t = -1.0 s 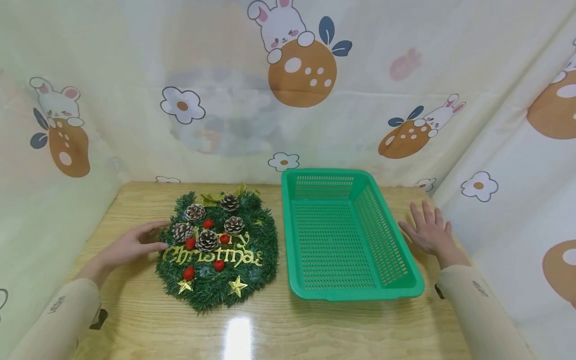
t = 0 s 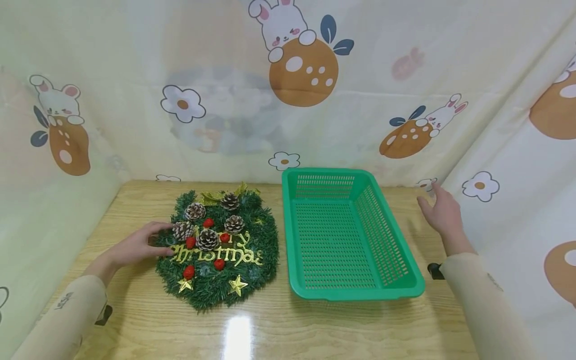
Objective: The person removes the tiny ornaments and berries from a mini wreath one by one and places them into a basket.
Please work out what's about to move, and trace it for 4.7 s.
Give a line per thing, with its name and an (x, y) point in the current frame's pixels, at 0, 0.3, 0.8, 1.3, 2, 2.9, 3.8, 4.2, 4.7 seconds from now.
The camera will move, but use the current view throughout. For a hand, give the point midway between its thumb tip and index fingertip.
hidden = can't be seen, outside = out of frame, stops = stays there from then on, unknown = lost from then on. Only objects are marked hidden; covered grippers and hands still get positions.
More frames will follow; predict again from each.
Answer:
pine cone: (229, 202) (229, 202) (229, 202) (229, 202) (229, 202) (228, 199) (230, 199) (230, 196) (238, 182)
right hand: (430, 188) (418, 166) (354, 151) (294, 153) (246, 170) (240, 192) (239, 198) (238, 194) (246, 181)

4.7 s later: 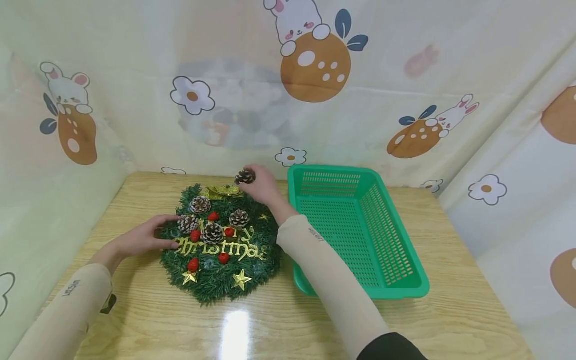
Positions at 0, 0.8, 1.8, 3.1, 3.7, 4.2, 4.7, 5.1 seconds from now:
pine cone: (245, 177) (263, 160) (301, 163) (310, 196) (308, 198) (308, 199) (308, 206) (308, 206)
right hand: (252, 176) (268, 159) (304, 163) (317, 195) (315, 196) (315, 197) (317, 192) (315, 179)

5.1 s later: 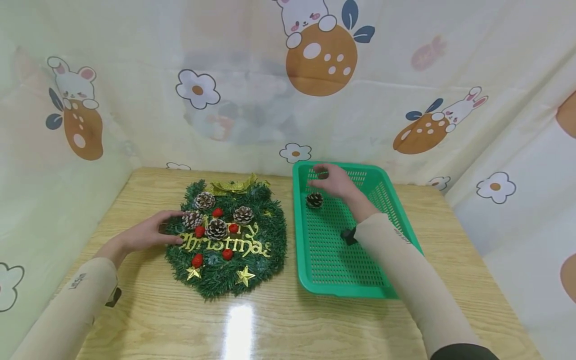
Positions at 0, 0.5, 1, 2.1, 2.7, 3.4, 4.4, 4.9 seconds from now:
pine cone: (243, 215) (243, 215) (243, 215) (243, 215) (243, 215) (241, 213) (244, 198) (252, 183)
right hand: (319, 175) (304, 163) (282, 163) (249, 190) (248, 205) (248, 213) (251, 200) (256, 183)

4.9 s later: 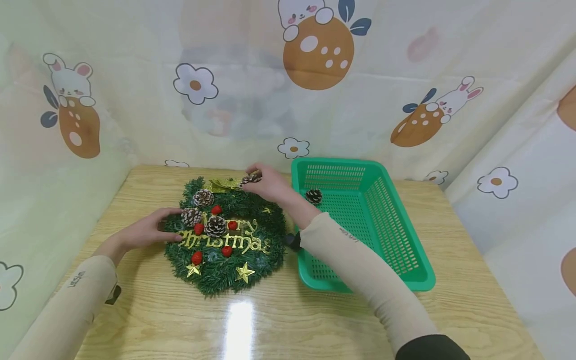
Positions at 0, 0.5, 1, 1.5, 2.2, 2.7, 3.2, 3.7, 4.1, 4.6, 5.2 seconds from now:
pine cone: (251, 180) (270, 159) (300, 151) (329, 156) (349, 169) (344, 179) (335, 185) (331, 188) (333, 194) stops
right hand: (255, 179) (272, 159) (300, 152) (331, 155) (348, 170) (345, 181) (336, 186) (335, 187) (337, 186) (332, 171) (300, 159)

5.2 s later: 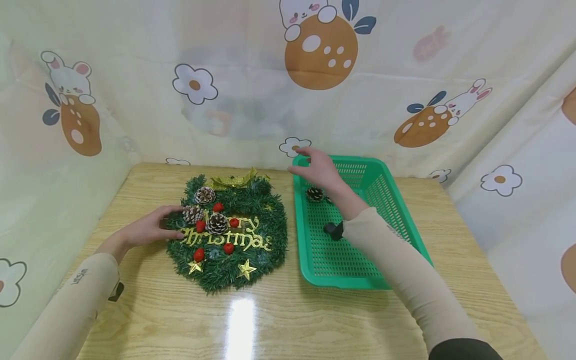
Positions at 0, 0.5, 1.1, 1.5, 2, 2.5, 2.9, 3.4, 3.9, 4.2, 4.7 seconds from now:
pine cone: (217, 223) (217, 223) (217, 223) (217, 223) (215, 222) (215, 222) (215, 221) (215, 215) (224, 196) (234, 178) (257, 159)
right hand: (301, 159) (265, 165) (233, 190) (227, 204) (225, 213) (224, 221) (224, 220) (224, 212) (229, 195) (236, 177) (260, 155)

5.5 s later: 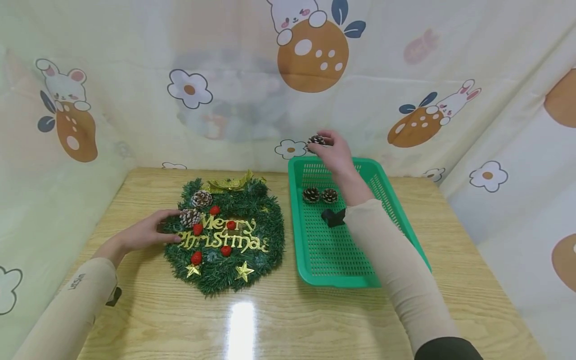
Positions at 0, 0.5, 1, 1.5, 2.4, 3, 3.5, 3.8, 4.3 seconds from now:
pine cone: (320, 142) (342, 153) (352, 167) (350, 180) (348, 190) (348, 191) (346, 196) stops
right hand: (321, 140) (346, 151) (355, 165) (354, 178) (354, 187) (354, 188) (354, 183) (355, 172) (343, 150)

